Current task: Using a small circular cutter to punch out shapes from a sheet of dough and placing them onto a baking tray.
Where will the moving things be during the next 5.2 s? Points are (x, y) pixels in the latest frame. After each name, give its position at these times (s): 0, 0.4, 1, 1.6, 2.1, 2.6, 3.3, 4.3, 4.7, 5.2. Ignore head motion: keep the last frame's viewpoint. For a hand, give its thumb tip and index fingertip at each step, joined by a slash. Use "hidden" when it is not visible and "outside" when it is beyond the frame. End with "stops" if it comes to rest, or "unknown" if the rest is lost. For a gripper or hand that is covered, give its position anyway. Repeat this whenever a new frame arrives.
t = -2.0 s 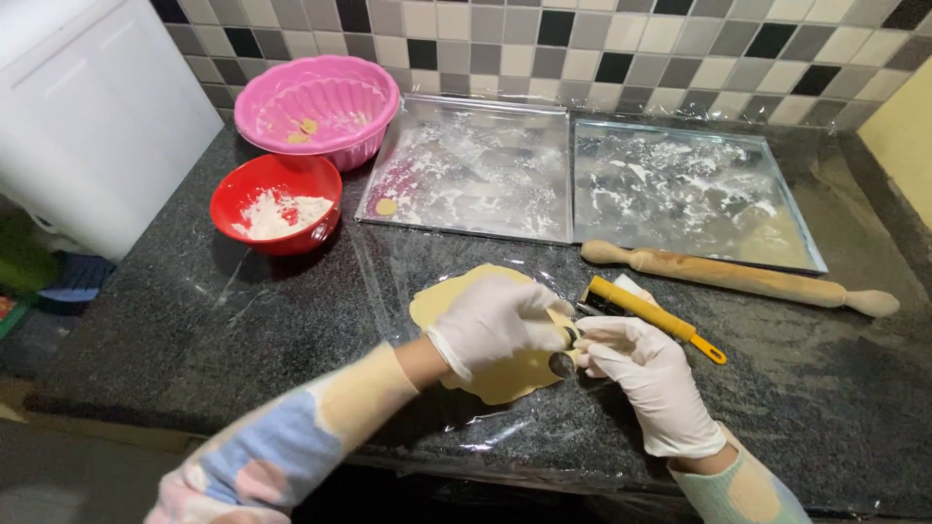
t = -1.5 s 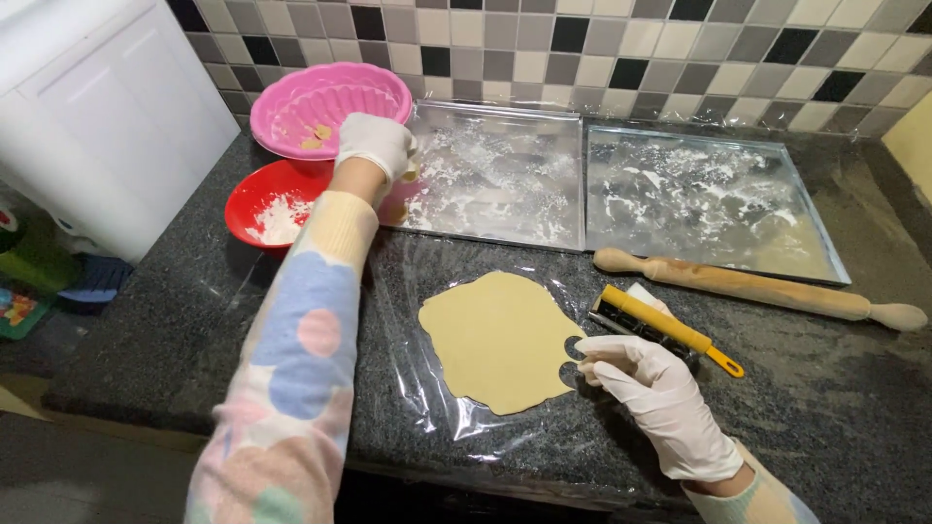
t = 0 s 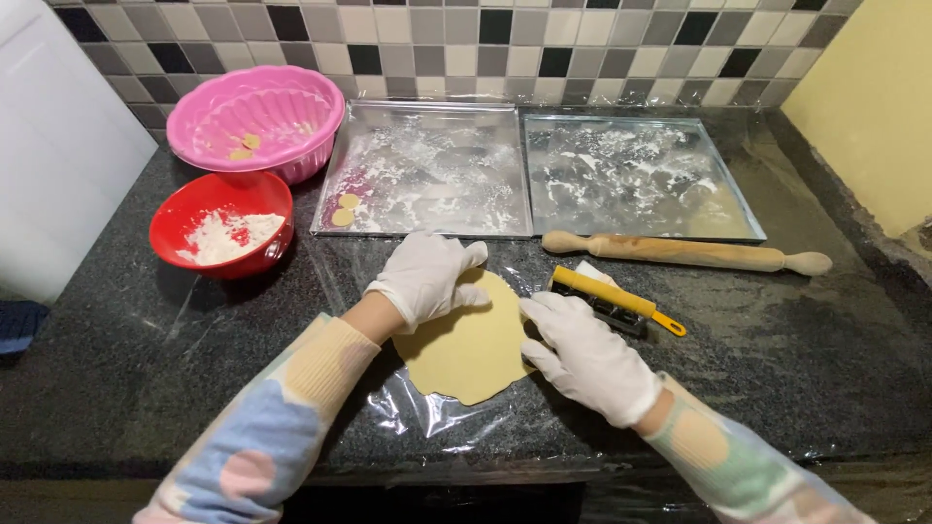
rolled dough sheet: (466, 339) (460, 340) (451, 335) (445, 338) stops
yellow-handled metal cutter: (601, 300) (601, 300) hidden hidden (598, 292) (539, 309) (541, 316) (545, 320) stops
left hand: (480, 304)/(479, 263) (469, 284)/(460, 273) (435, 262)/(426, 269) (416, 275)/(404, 282) (447, 301)/(443, 283) (451, 321)/(449, 288) stops
right hand: (518, 347)/(514, 310) (489, 310)/(501, 281) (483, 288)/(493, 284) (501, 269)/(489, 249) (581, 295)/(585, 274) (531, 320)/(521, 296) (532, 329)/(523, 297) (501, 310)/(509, 299) (507, 319)/(500, 295) (508, 324)/(497, 294)

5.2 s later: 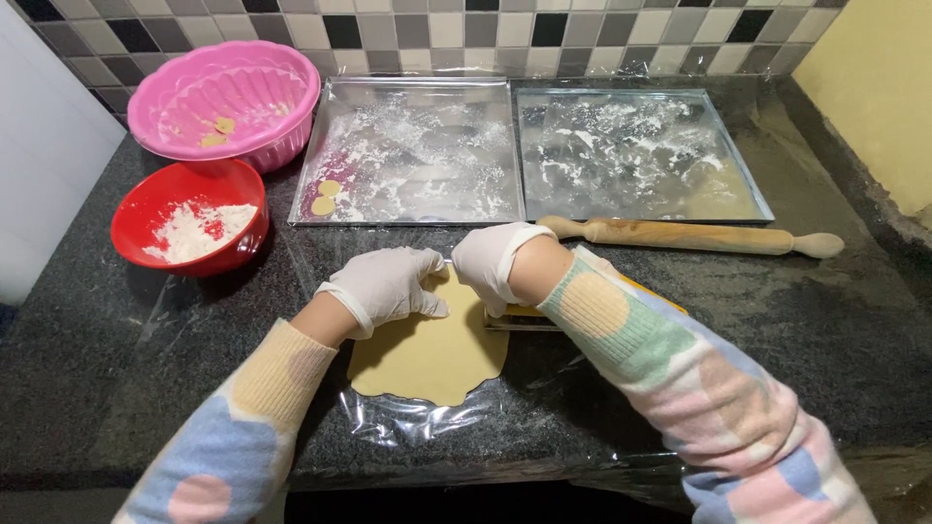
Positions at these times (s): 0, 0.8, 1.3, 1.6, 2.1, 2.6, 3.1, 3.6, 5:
yellow-handled metal cutter: (534, 316) (587, 276) (597, 276) stops
small dough circle: hidden (498, 319) (498, 319) (498, 319) (498, 321) (498, 319) (500, 316) (507, 319) (520, 323)
left hand: (442, 316)/(436, 281) (448, 312)/(444, 278) (458, 313)/(457, 265) stops
right hand: (502, 317)/(490, 284) (545, 251)/(548, 251) (496, 330)/(508, 312) (493, 338)/(510, 318) (496, 332)/(509, 320) (496, 308)/(499, 310) (502, 310)/(488, 290) (506, 327)/(490, 295) (521, 346)/(503, 326)

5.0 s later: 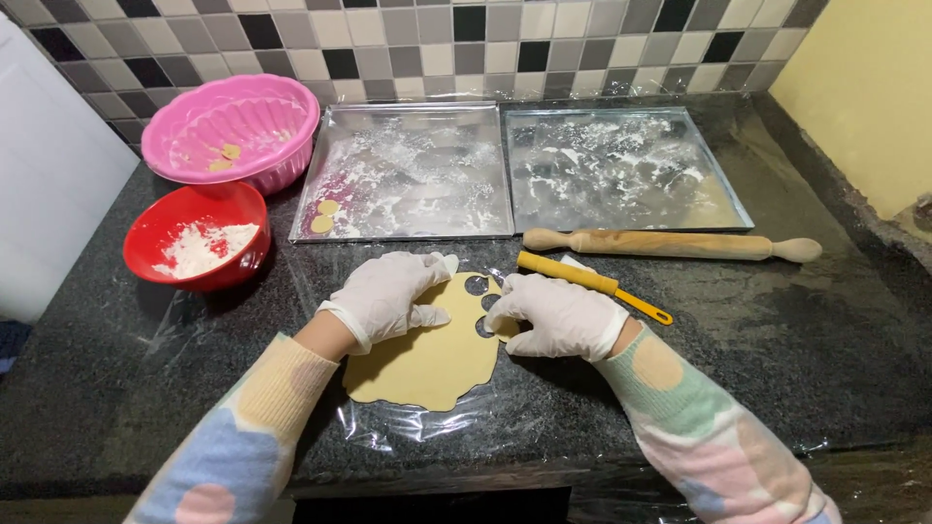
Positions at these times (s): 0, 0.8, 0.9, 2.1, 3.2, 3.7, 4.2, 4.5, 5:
small dough circle: (507, 329) (501, 327) (502, 329) (531, 319) (498, 312) (505, 303) (520, 280) (517, 289) (507, 304)
left hand: (445, 321)/(446, 279) (445, 321)/(447, 277) (443, 321)/(446, 279) (445, 321)/(448, 279) (489, 320)/(483, 310) (477, 304)/(475, 301) (494, 315)/(490, 327) (509, 355)/(507, 348) (505, 327)/(505, 311)
right hand: (508, 351)/(491, 333) (495, 336)/(505, 326) (499, 337)/(502, 328) (529, 322)/(514, 304) (484, 311)/(468, 282) (485, 304)/(476, 277) (505, 270)/(508, 247) (503, 277)/(504, 258) (491, 302)/(490, 275)

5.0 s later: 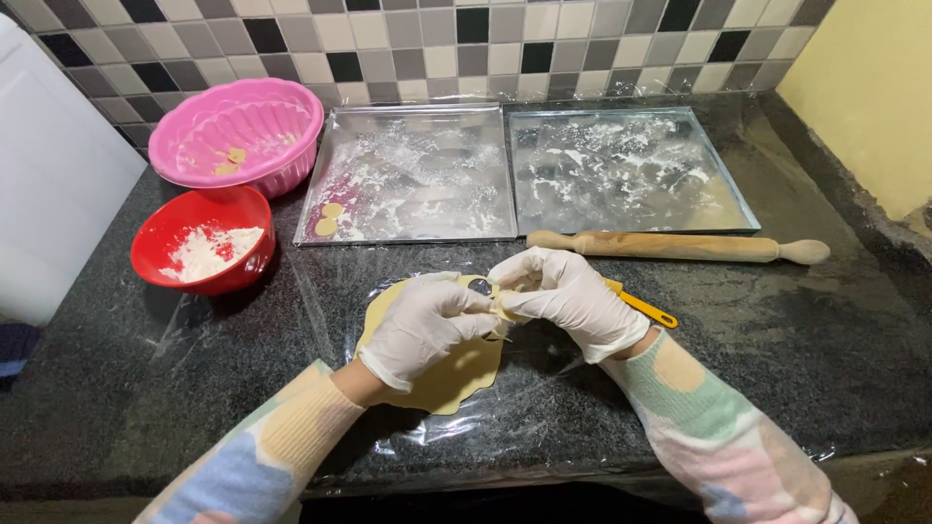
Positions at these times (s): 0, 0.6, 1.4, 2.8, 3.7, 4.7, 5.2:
small dough circle: (508, 307) (509, 302) (505, 291) (481, 300) (416, 222) (352, 213) (352, 231)
left hand: (506, 330)/(506, 314) (500, 340)/(490, 336) (499, 315)/(499, 301) (508, 323)/(501, 304) (419, 226)/(410, 214) (338, 228)/(334, 191) (348, 190)/(337, 175)
right hand: (492, 305)/(491, 278) (494, 294)/(493, 271) (501, 295)/(497, 259) (483, 301)/(485, 310) (491, 287)/(479, 283) (478, 313)/(470, 300) (479, 319)/(469, 309)

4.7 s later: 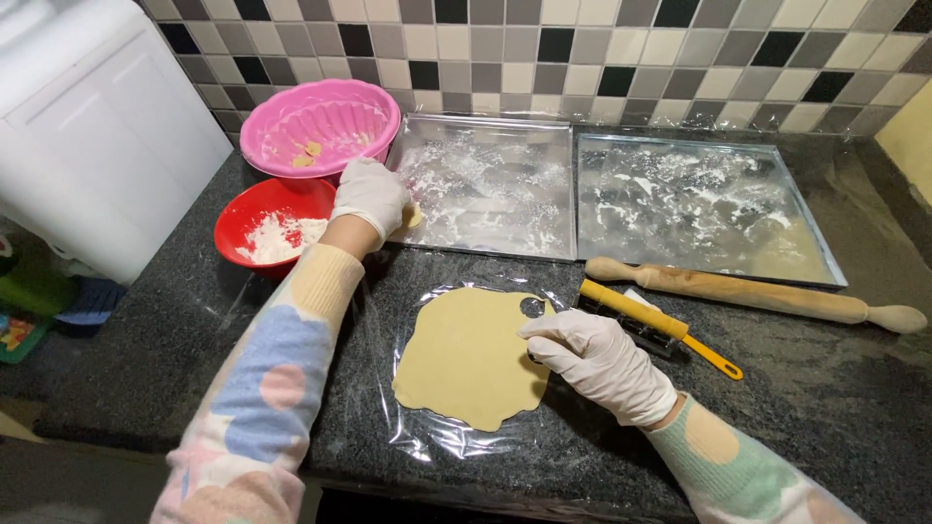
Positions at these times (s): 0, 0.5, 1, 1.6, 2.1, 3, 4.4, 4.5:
tiny dough scrap: hidden hidden hidden hidden (545, 358) (551, 332) (537, 302) (535, 301)
left hand: (398, 230)/(399, 194) (414, 196)/(405, 179) (395, 225)/(391, 203) (396, 224)/(408, 219) (487, 284)/(488, 275) (503, 335)/(511, 297) (548, 287)/(530, 304) (527, 306)/(524, 289)
right hand: (531, 336)/(524, 322) (531, 342)/(521, 330) (529, 348)/(518, 336) (529, 350)/(516, 337) (581, 289)/(574, 278) (558, 331)/(558, 334) (548, 320)/(529, 297) (551, 342)/(528, 289)

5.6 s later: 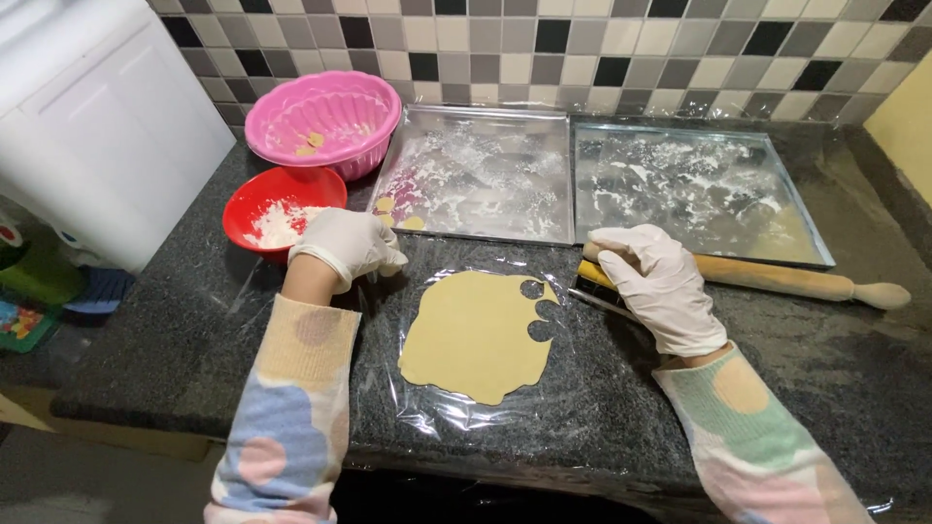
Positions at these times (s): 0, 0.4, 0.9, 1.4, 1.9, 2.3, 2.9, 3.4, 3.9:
left hand: (399, 267)/(393, 265) (398, 266)/(392, 258) (442, 261)/(449, 222) (503, 312)/(509, 271) (520, 305)/(507, 289) (521, 303)/(515, 284) (522, 312)/(510, 287) (512, 307)/(504, 283) (505, 295)/(494, 283)
right hand: (601, 250)/(595, 228) (602, 253)/(596, 231) (611, 293)/(606, 260) (611, 290)/(608, 262) (601, 290)/(599, 259) (598, 289)/(593, 260) (591, 293)/(589, 267) stops

